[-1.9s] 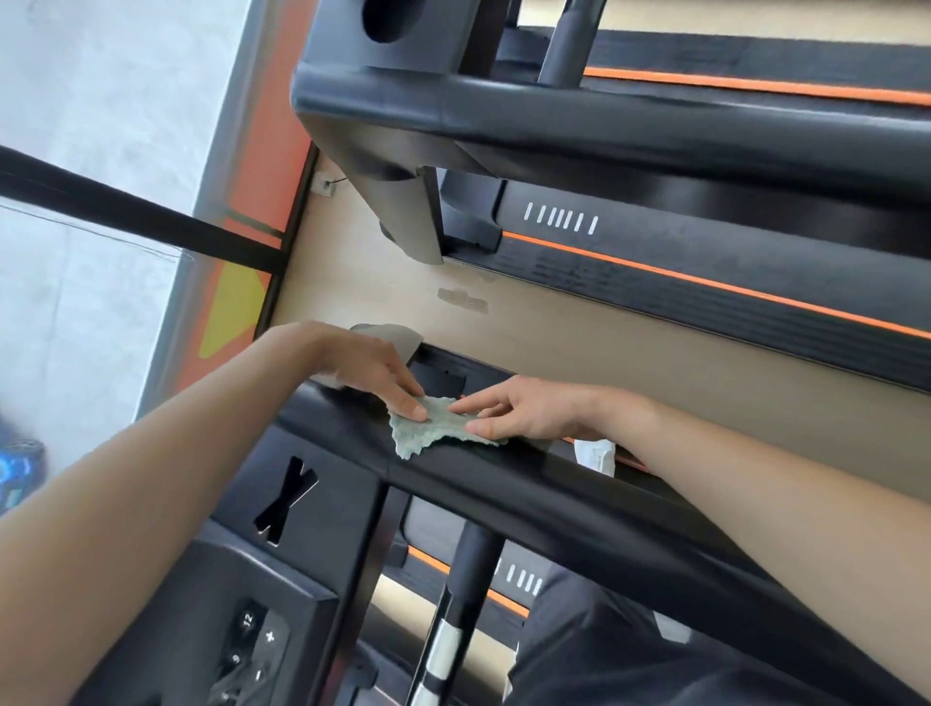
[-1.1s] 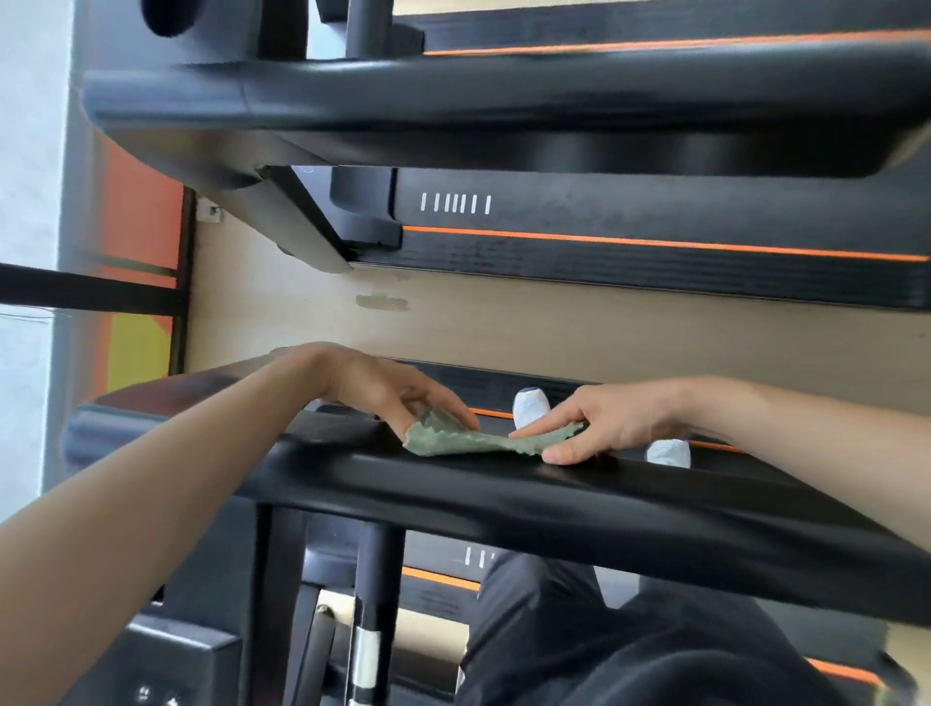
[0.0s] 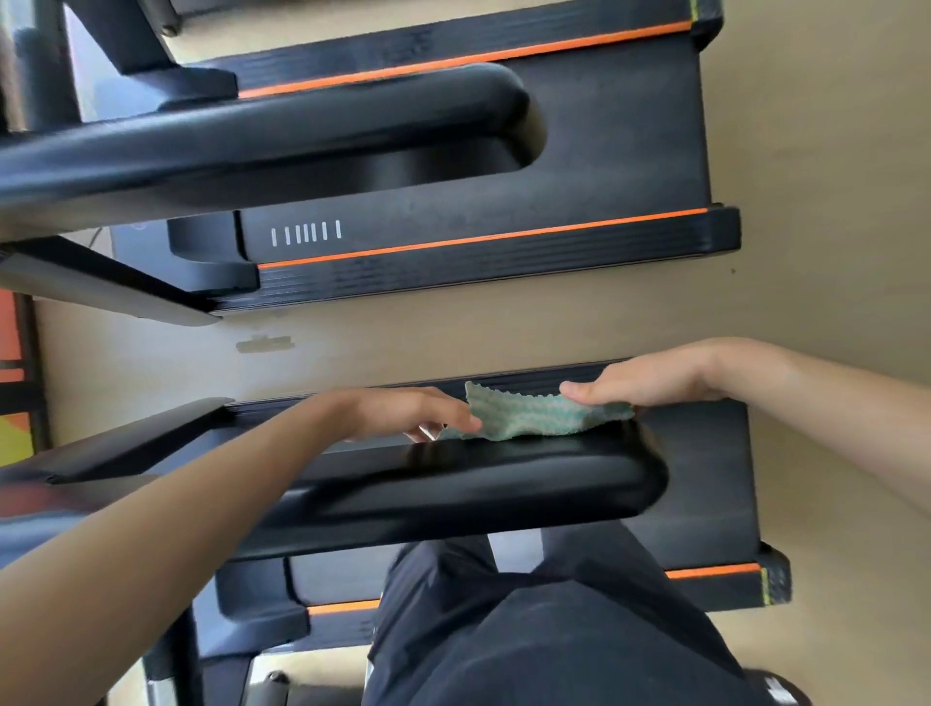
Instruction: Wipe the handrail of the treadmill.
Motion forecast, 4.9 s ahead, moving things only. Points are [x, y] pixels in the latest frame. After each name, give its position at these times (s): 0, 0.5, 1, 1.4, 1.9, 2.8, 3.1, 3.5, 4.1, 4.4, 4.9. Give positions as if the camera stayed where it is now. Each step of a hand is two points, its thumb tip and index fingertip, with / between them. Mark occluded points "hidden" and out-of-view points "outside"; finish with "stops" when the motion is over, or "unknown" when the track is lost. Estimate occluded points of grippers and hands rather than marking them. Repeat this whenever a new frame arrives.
green cleaning cloth: [535, 413] [653, 418] [682, 464] [627, 488] [589, 484] [374, 505] [255, 524] [189, 531] [361, 508] [485, 499] [612, 512]
left hand: [471, 432]/[466, 451] [620, 476]/[577, 459] [669, 489]/[641, 484] [608, 544]/[576, 535] [580, 558]/[580, 551] [408, 519]/[395, 503] [310, 536]/[291, 519] [258, 532]/[234, 516] [375, 539]/[355, 512] [433, 533]/[440, 526] [566, 525]/[565, 547]
right hand: [553, 393]/[582, 441] [682, 453]/[679, 462] [690, 490]/[686, 483] [693, 504]/[679, 526] [631, 515]/[616, 470] [455, 545]/[394, 530] [355, 550]/[281, 546] [276, 563]/[192, 567] [454, 521]/[378, 501] [555, 503]/[519, 478] [680, 532]/[666, 513]

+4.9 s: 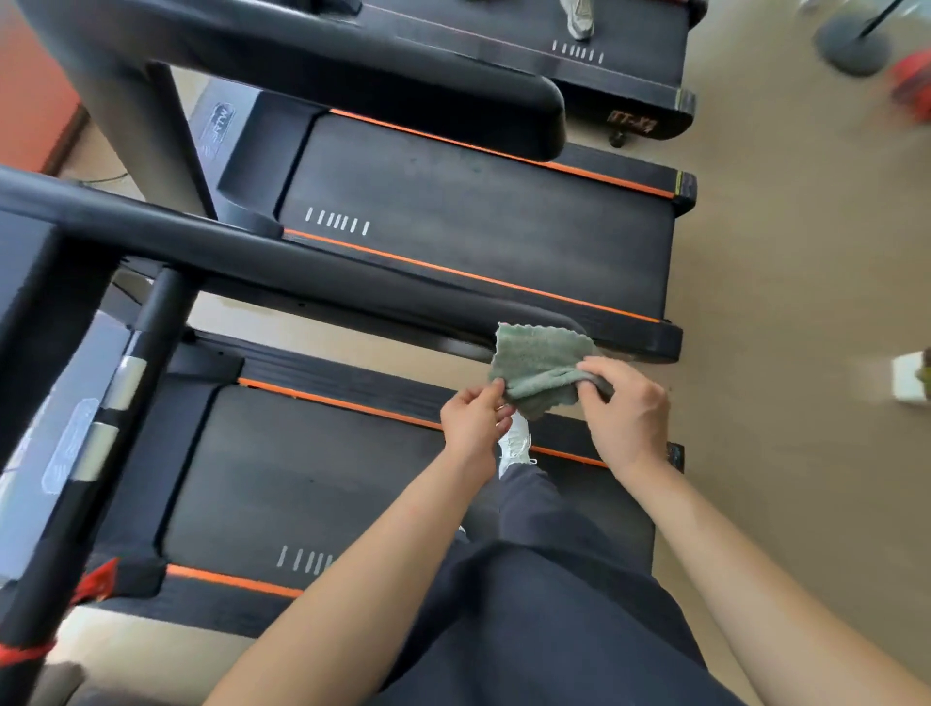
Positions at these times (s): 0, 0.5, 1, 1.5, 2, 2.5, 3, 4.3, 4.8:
green cleaning cloth: [541, 367] [588, 401] [548, 395] [546, 389] [554, 394] [493, 379] [398, 357] [354, 337] [496, 374]
left hand: [501, 385]/[496, 396] [549, 386]/[558, 386] [516, 375]/[526, 374] [517, 377]/[535, 374] [491, 368]/[530, 358] [435, 362]/[472, 349] [318, 329]/[375, 326] [292, 318]/[338, 321] [437, 351]/[482, 353]
right hand: [586, 382]/[580, 365] [607, 388]/[603, 388] [591, 378]/[559, 378] [581, 352]/[582, 325] [508, 334]/[503, 298] [511, 326]/[509, 293] [449, 307]/[446, 281] [424, 305]/[410, 270] [488, 317]/[485, 290]

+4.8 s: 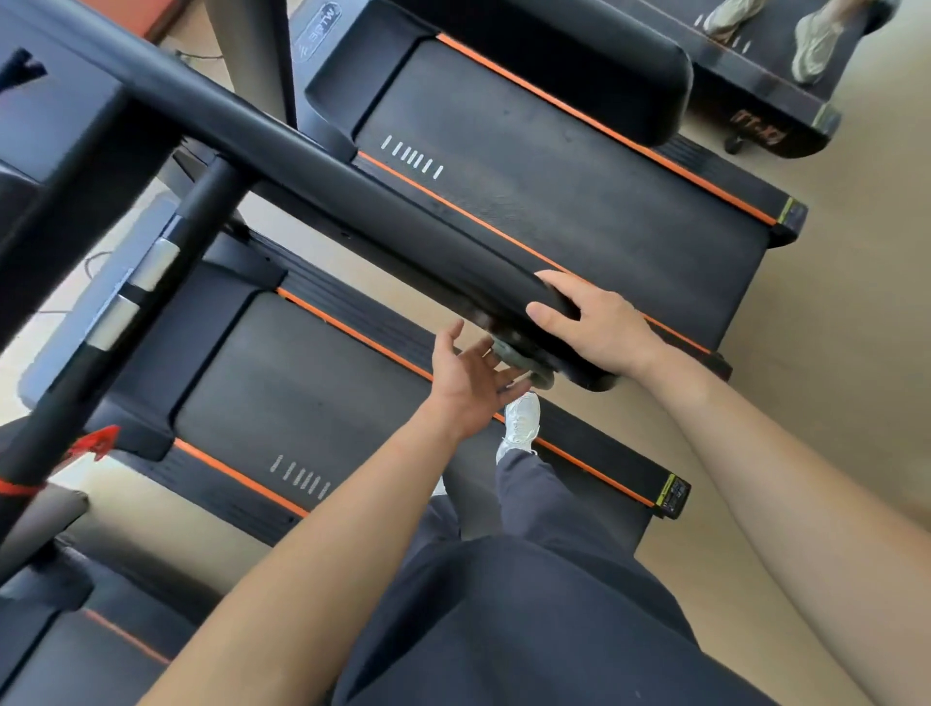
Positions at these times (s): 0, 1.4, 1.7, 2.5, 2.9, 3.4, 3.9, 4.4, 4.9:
green cleaning cloth: [522, 362] [532, 323] [539, 303] [613, 358] [563, 339] [432, 255] [247, 145] [201, 210] [108, 350]
left hand: [468, 321]/[514, 337] [500, 293]/[496, 292] [501, 277]/[486, 262] [577, 386]/[618, 335] [518, 349]/[552, 282] [404, 268]/[407, 203] [205, 173]/[221, 175] [160, 258]/[161, 245] [93, 401]/[46, 363]
right hand: [532, 302]/[538, 272] [578, 315]/[585, 318] [590, 284]/[589, 250] [574, 384]/[614, 348] [567, 359]/[607, 310] [434, 282]/[456, 205] [297, 214]/[251, 126] [240, 220]/[200, 198] [157, 357]/[90, 340]

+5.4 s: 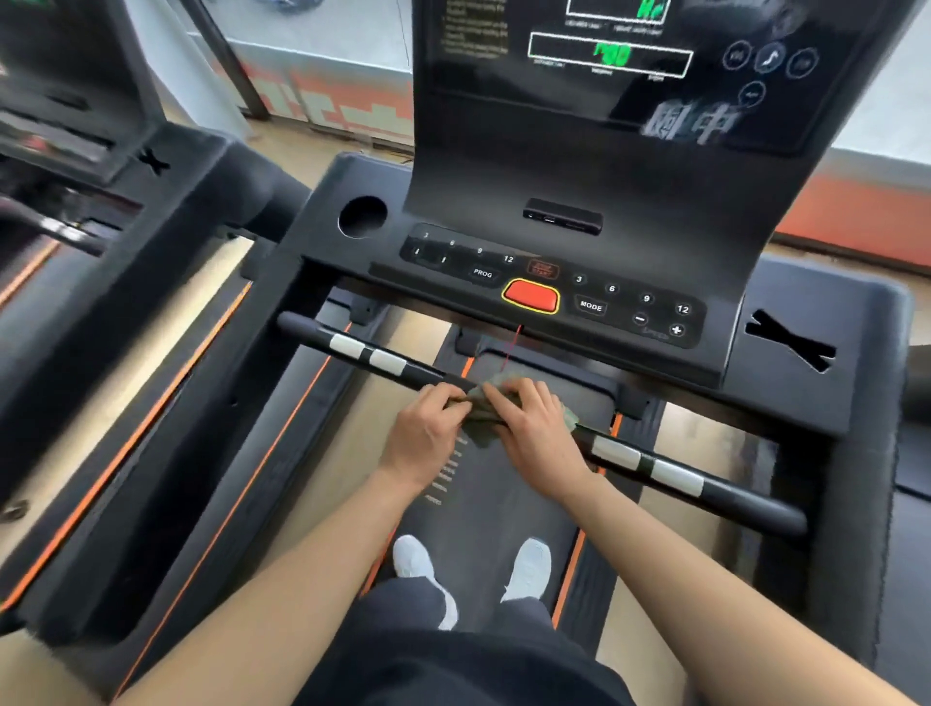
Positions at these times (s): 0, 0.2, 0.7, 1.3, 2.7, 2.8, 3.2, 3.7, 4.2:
green cleaning cloth: [495, 409] [466, 395] [353, 352] [247, 337] [109, 547] [93, 568] [74, 635] outside outside
left hand: [458, 411]/[464, 410] [426, 397]/[434, 392] [318, 371]/[330, 345] [204, 351]/[212, 325] [116, 579]/[90, 570] [105, 599]/[75, 594] [85, 667]/[73, 651] outside outside
right hand: [502, 429]/[489, 385] [478, 417]/[462, 380] [375, 378]/[360, 340] [286, 360]/[267, 329] [153, 538]/[110, 529] [141, 559]/[97, 550] [97, 628]/[59, 627] [43, 680]/[59, 681] outside

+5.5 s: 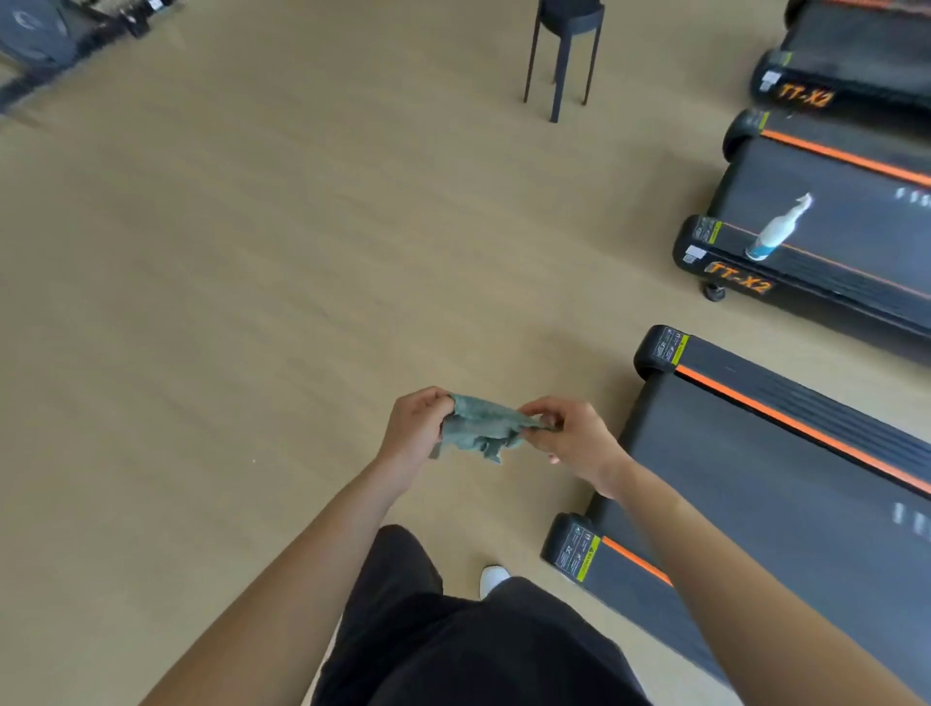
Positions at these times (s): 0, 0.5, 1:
green cleaning cloth: [484, 426] [530, 244] [685, 166]
left hand: [446, 411]/[457, 418] [493, 224]/[508, 225] [663, 145]/[666, 141]
right hand: [525, 434]/[520, 422] [571, 258]/[562, 257] [715, 177]/[709, 172]

